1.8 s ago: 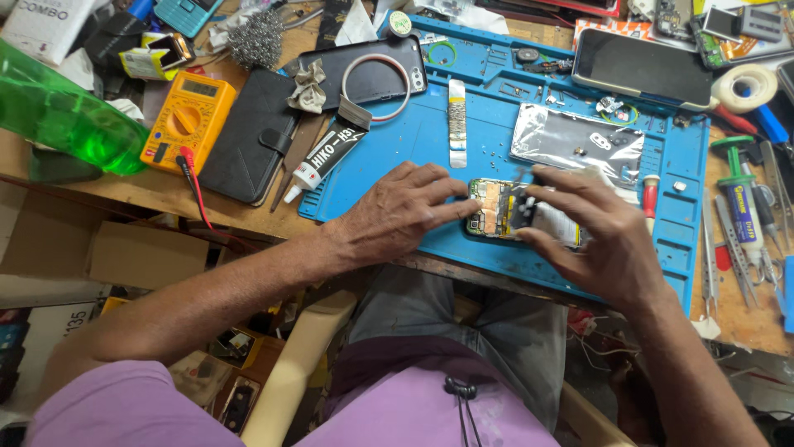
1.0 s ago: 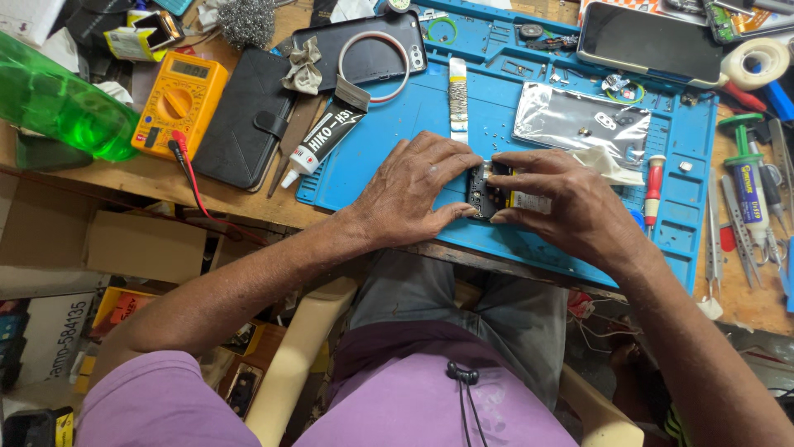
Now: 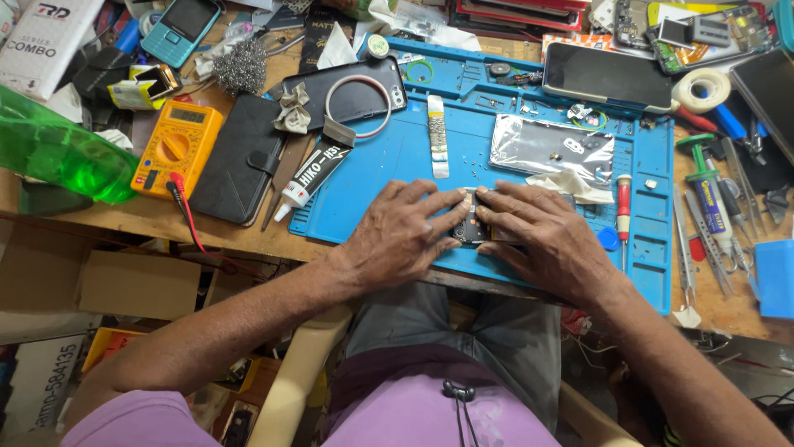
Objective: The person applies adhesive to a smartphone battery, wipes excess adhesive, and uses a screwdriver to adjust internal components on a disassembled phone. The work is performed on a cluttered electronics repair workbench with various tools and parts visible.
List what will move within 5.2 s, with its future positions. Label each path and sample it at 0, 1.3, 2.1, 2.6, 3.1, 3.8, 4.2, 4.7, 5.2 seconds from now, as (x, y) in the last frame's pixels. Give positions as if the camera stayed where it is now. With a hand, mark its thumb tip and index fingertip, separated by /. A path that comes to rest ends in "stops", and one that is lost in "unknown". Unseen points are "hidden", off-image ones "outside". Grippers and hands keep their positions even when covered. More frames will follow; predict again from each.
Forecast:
opened smartphone with exposed battery: (511, 221) (514, 223) (516, 225) (515, 229) (520, 249) stops
red and white precision screwdriver: (623, 211) (623, 211) (623, 211) (623, 211) (623, 211) (611, 220) (604, 225) (581, 150) (543, 145)
left hand: (455, 246)/(467, 206) (440, 269)/(466, 231) (447, 272)/(474, 238) (448, 273)/(475, 242) (473, 282)/(511, 241) (520, 269)/(555, 245) (445, 229)/(455, 219) (454, 254)/(473, 225) (451, 247)/(460, 215)
right hand: (485, 252)/(479, 210) (501, 289)/(483, 236) (492, 297)/(481, 234) (492, 301)/(485, 229) (621, 238)/(638, 202) (686, 251)/(704, 228) (603, 259)/(645, 207) (556, 163)/(613, 114) (521, 159)/(565, 109)

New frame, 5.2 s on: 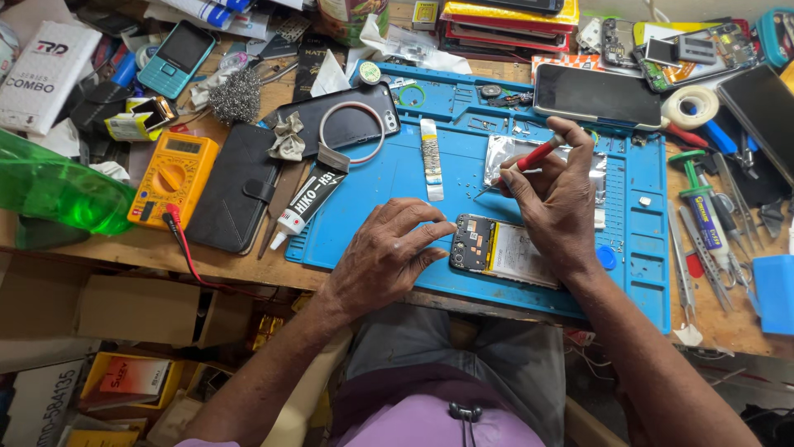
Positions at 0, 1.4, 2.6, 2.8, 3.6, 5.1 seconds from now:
red and white precision screwdriver: (530, 160) (545, 247) (510, 235) (500, 240) (505, 237) (563, 193)
left hand: (443, 263)/(451, 231) (446, 292)/(468, 259) (440, 290)/(470, 261) (444, 294)/(471, 263) (444, 294)/(471, 262) (459, 283)/(474, 234)
right hand: (509, 175)/(548, 126) (524, 254)/(576, 221) (483, 243)/(491, 204) (486, 257)/(481, 216) (481, 252)/(485, 202) (542, 193)/(594, 155)

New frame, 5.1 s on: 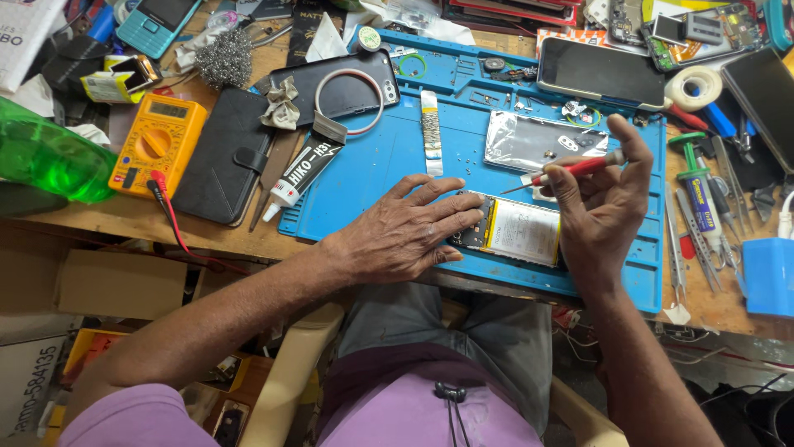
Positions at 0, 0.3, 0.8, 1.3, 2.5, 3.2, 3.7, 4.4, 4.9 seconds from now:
red and white precision screwdriver: (573, 170) (551, 182) (557, 171) (557, 165) (542, 183) (512, 177) (524, 167) (518, 174) (555, 131)
left hand: (461, 260)/(479, 211) (464, 261)/(480, 212) (463, 260)/(480, 210) (462, 260)/(479, 210) (462, 257)/(479, 215) (460, 262)/(484, 216) (461, 262)/(485, 220) (463, 258)/(485, 218) (458, 250)/(461, 209)
right hand: (551, 169)/(609, 130) (529, 186)/(581, 144) (536, 172)/(585, 131) (538, 165)/(583, 120) (518, 188)/(560, 143) (505, 181)/(508, 136) (509, 175)/(507, 135) (514, 177)/(513, 135) (542, 134)/(569, 85)

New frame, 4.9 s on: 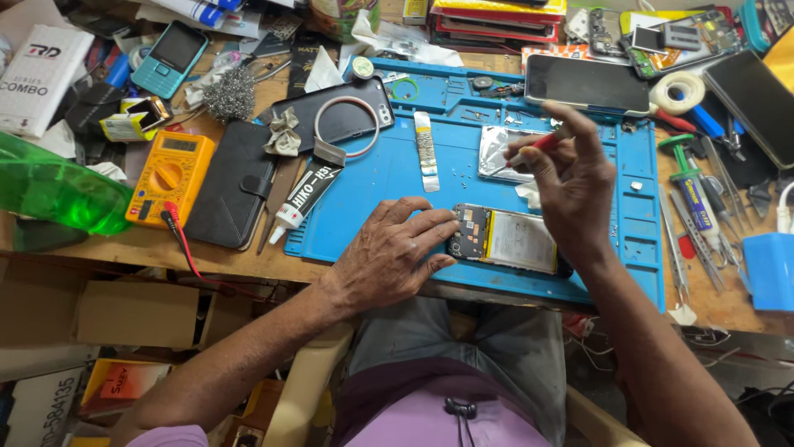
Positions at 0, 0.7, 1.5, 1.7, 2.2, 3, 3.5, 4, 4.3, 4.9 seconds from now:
red and white precision screwdriver: (537, 145) (530, 151) (510, 159) (510, 160) (506, 165) (509, 166) (500, 179) (503, 178) (492, 180) (471, 177)
left hand: (452, 263)/(454, 224) (434, 240)/(439, 215) (443, 259)/(451, 220) (442, 259)/(451, 221) (442, 259)/(451, 220) (443, 262)/(452, 219) (444, 263)/(453, 220) (445, 264)/(453, 219) (445, 265)/(454, 220) (445, 264)/(451, 225)
right hand: (526, 149)/(547, 103) (516, 151)/(543, 112) (497, 159)/(519, 120) (497, 159)/(520, 119) (495, 166)/(521, 130) (495, 169)/(523, 131) (480, 185)/(511, 146) (483, 186)/(514, 147) (475, 182)/(495, 142) (463, 179)/(463, 138)

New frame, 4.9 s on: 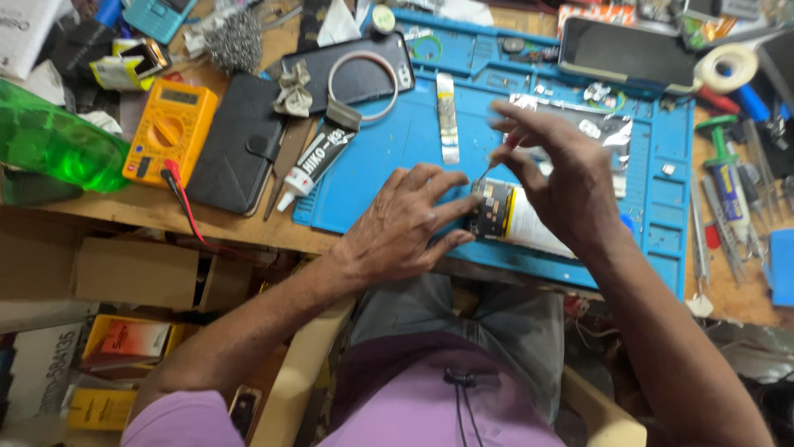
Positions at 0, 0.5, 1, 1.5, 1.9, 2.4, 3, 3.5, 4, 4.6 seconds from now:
red and white precision screwdriver: (506, 147) (508, 138) (510, 127) (515, 137) (533, 110) (555, 163) (536, 169) (532, 170) (534, 178) (505, 188)
left hand: (467, 240)/(476, 198) (464, 249)/(482, 211) (468, 251)/(491, 208) (470, 255)/(492, 211) (463, 222)/(468, 190) (447, 215)/(463, 198) (444, 218)/(463, 200) (445, 219)/(464, 201) (440, 223)/(469, 207) (445, 218)/(475, 201)
right hand: (496, 149)/(503, 101) (496, 149)/(487, 106) (498, 145)/(499, 105) (516, 136)/(522, 87) (521, 118)/(538, 74) (543, 151)/(567, 116) (521, 168)/(544, 131) (521, 165)/(544, 129) (517, 177)/(548, 138) (484, 205)/(484, 165)

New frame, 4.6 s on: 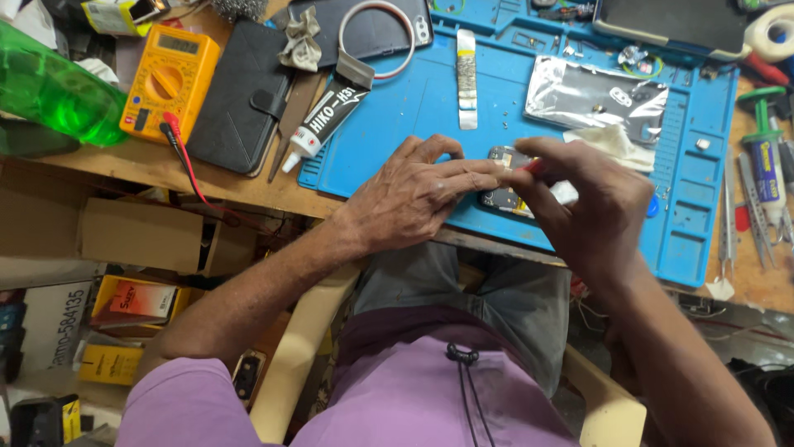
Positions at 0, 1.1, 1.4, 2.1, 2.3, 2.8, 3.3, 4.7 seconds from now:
red and white precision screwdriver: (531, 169) (518, 169) (514, 178) (587, 174) (579, 176) (618, 145) (594, 74) (579, 162)
left hand: (461, 199)/(495, 182) (454, 191)/(486, 157) (448, 198)/(477, 182) (467, 217)/(466, 148) (466, 223)/(451, 165) (466, 228)/(457, 178) (471, 251)/(462, 186) (493, 224)/(498, 117)
right hand: (506, 186)/(511, 143) (502, 180)/(513, 136) (500, 192)/(504, 142) (579, 167)/(609, 120) (574, 173)/(603, 121) (602, 145)/(658, 88) (574, 79)/(616, 34) (570, 161)/(608, 132)

